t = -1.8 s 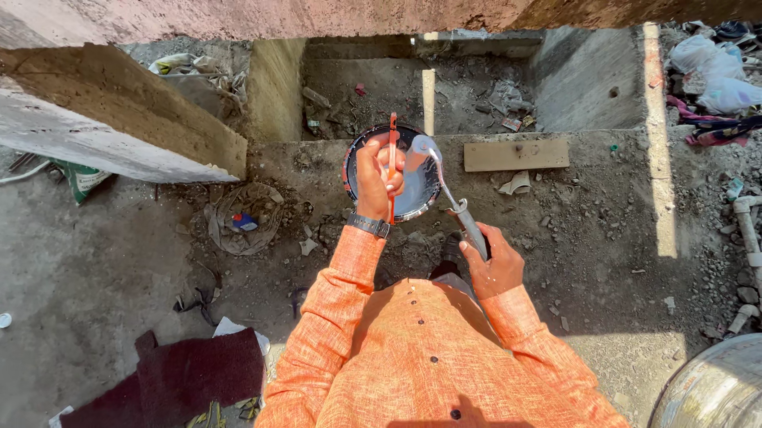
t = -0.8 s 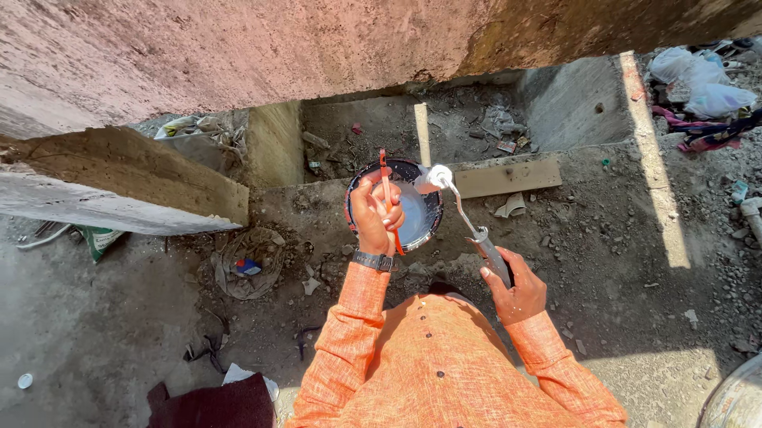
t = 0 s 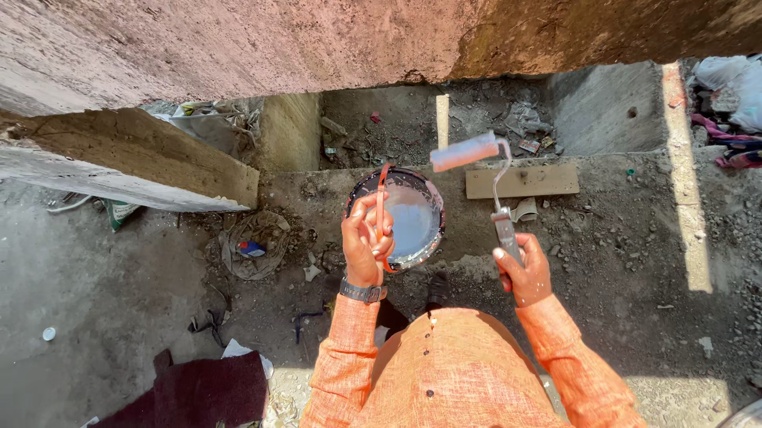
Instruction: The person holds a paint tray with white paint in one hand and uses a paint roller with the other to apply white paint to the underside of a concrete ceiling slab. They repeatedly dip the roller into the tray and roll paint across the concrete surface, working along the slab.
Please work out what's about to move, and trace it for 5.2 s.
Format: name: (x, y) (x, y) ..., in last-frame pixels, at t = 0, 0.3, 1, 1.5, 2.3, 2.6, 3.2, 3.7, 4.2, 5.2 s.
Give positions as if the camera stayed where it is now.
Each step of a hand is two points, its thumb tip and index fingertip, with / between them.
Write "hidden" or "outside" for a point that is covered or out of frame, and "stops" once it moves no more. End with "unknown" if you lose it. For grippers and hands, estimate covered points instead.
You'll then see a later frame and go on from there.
small paint bucket with orange handle: (396, 218) (374, 233) (360, 259) (375, 266) (367, 254) (369, 256) (374, 255) (377, 257) (360, 242) (337, 244)
small paint roller: (497, 195) (501, 106) (486, 129) (488, 98) (469, 131) (470, 141) (494, 67) (507, 58) (492, 106) (547, 5)
left hand: (355, 208)/(383, 197) (333, 232)/(360, 214) (318, 258)/(344, 242) (331, 267)/(356, 250) (324, 254)/(348, 238) (327, 253)/(351, 238) (335, 252)/(358, 237) (350, 247)/(369, 235) (341, 230)/(357, 218) (327, 226)/(347, 233)
right hand: (496, 252)/(504, 243) (484, 162)/(495, 158) (474, 158)/(481, 157) (472, 138)/(475, 146) (454, 156)/(460, 168) (457, 164)/(463, 178) (471, 117)/(473, 133) (482, 105)/(485, 118) (479, 143)/(478, 160) (514, 73)/(499, 98)

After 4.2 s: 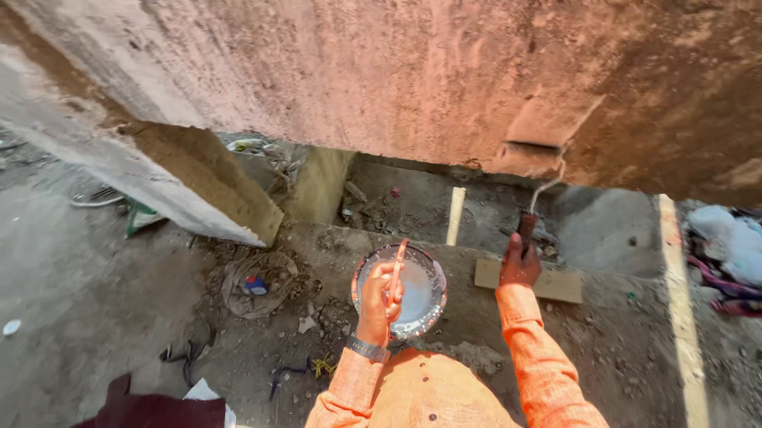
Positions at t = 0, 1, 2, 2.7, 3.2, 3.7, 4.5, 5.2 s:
small paint bucket with orange handle: (400, 290) (375, 289) (366, 295) (358, 306) (372, 316) (367, 326) (371, 324) (377, 317)
small paint roller: (533, 201) (594, 136) (560, 93) (559, 112) (577, 92) (534, 154) (598, 149) (651, 95)
left hand: (386, 275)/(402, 268) (371, 270)/(387, 280) (339, 289)/(357, 290) (334, 299)/(352, 299) (349, 307)/(367, 308) (348, 316)/(366, 317) (347, 314)/(365, 315) (353, 306)/(370, 307)
right hand: (518, 229)/(513, 244) (562, 178)/(545, 195) (534, 143)/(535, 150) (529, 152)/(534, 160) (536, 144)/(539, 151) (509, 192)/(505, 200) (561, 188)/(548, 201) (601, 149)/(588, 160)

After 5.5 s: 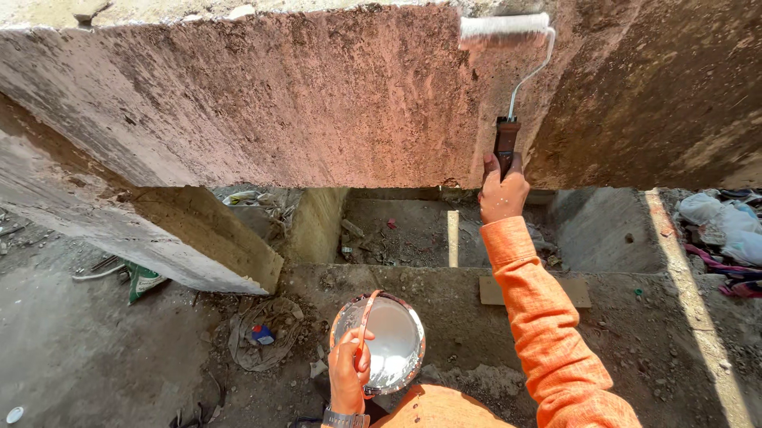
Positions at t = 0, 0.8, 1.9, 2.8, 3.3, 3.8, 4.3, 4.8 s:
small paint bucket with orange handle: (377, 344) (363, 350) (385, 349) stops
small paint roller: (513, 102) (542, 157) (570, 185) (582, 166) (543, 249) (554, 218) (531, 236) (558, 218)
left hand: (353, 338)/(370, 336) (338, 342)/(355, 337) (364, 337)/(382, 336) (375, 342)/(391, 342) (367, 342)/(384, 342) stops
right hand: (490, 159)/(498, 163) (523, 198)/(517, 213) (562, 212)/(557, 232) (569, 206)/(556, 230) (537, 264)/(534, 288) (548, 241)/(540, 267) (530, 251)/(525, 286) (554, 242)/(545, 267)

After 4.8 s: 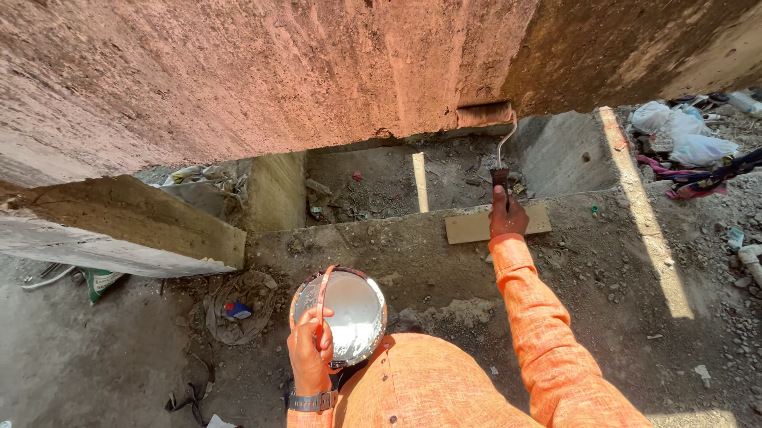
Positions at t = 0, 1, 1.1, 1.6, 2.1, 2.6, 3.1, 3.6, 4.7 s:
small paint bucket with orange handle: (339, 317) (328, 331) (327, 329) (322, 317) (315, 294) (310, 286) (295, 299) (306, 307) (366, 252)
small paint roller: (500, 156) (517, 157) (500, 144) (533, 169) (524, 213) (404, 275) (362, 282) (383, 308) (427, 280)
left hand: (313, 319)/(330, 313) (317, 339)/(331, 334) (314, 340)/(328, 334) (294, 332)/(310, 328) (294, 300)/(312, 297) (304, 270)/(321, 273) (312, 285)/(316, 280) (323, 293)/(331, 295) (363, 239)/(374, 239)
right hand: (497, 182)/(491, 208) (515, 177)/(499, 187) (504, 175)/(490, 190) (533, 193)/(513, 210) (539, 218)/(516, 233) (435, 311)/(446, 318) (359, 299)/(370, 290) (374, 320)/(390, 315) (436, 330)/(447, 318)

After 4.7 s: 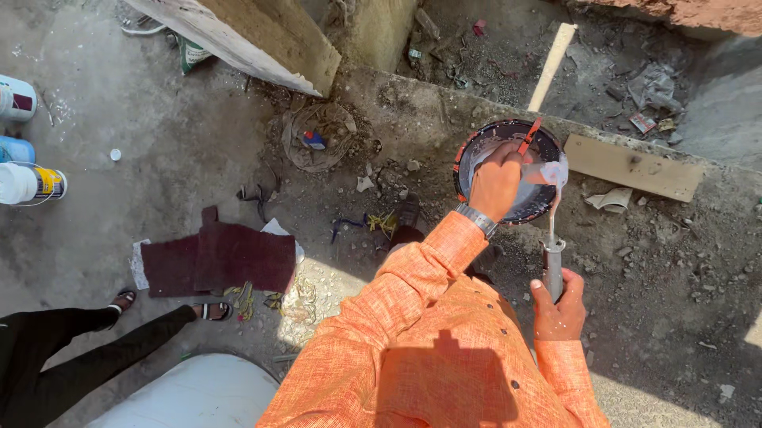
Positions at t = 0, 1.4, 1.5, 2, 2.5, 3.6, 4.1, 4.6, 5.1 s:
small paint bucket with orange handle: (508, 171) (456, 190) (465, 176) (459, 169) (456, 163) (444, 168) (449, 171) (470, 177) (490, 178)
small paint roller: (552, 227) (467, 235) (465, 234) (465, 221) (469, 223) (452, 214) (446, 207) (468, 212) (495, 227)
left hand: (514, 154)/(525, 159) (453, 155)/(448, 173) (454, 155)/(459, 168) (446, 148)/(457, 157) (443, 144)/(456, 153) (422, 144)/(434, 154) (424, 165)/(436, 172) (441, 175)/(450, 181) (462, 182)/(472, 186)
right hand: (536, 283)/(553, 275) (440, 265)/(453, 267) (439, 262)/(451, 266) (443, 258)/(458, 264) (444, 258)/(459, 264) (434, 249)/(447, 257) (439, 236)/(455, 234) (467, 239)/(477, 237) (494, 255)/(506, 254)

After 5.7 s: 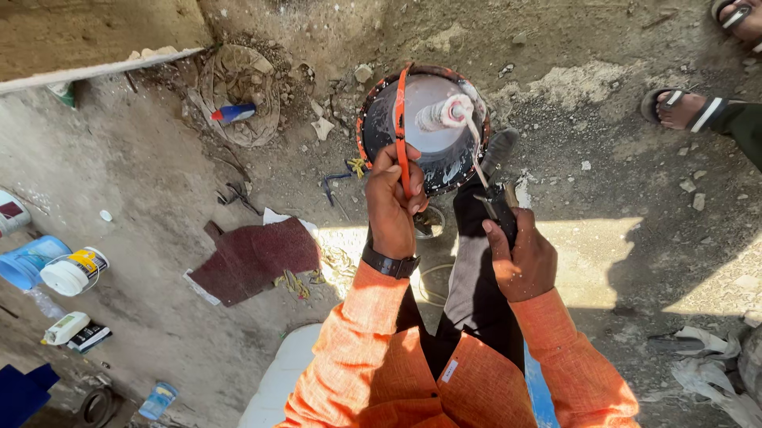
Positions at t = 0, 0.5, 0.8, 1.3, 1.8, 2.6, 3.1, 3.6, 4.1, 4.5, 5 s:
small paint bucket with orange handle: (423, 130) (412, 137) (419, 146) (425, 210) (369, 327) (285, 387) (436, 385) (688, 405) outside outside (329, 422)
small paint roller: (481, 176) (486, 192) (495, 195) (516, 241) (549, 326) (482, 361) (678, 365) outside hidden hidden hidden
left hand: (391, 166)/(412, 157) (381, 171)/(403, 161) (381, 183)/(403, 173) (373, 233)/(399, 223) (321, 314)/(361, 311) (264, 379)/(309, 370) (400, 376)/(460, 354) (629, 390)/(729, 364) outside outside outside/(281, 415)
right hand: (489, 225)/(510, 213) (485, 243)/(509, 229) (494, 252)/(517, 242) (516, 299)/(533, 282) (529, 395)/(559, 368) (474, 423)/(503, 411) outside/(692, 421) outside outside unknown

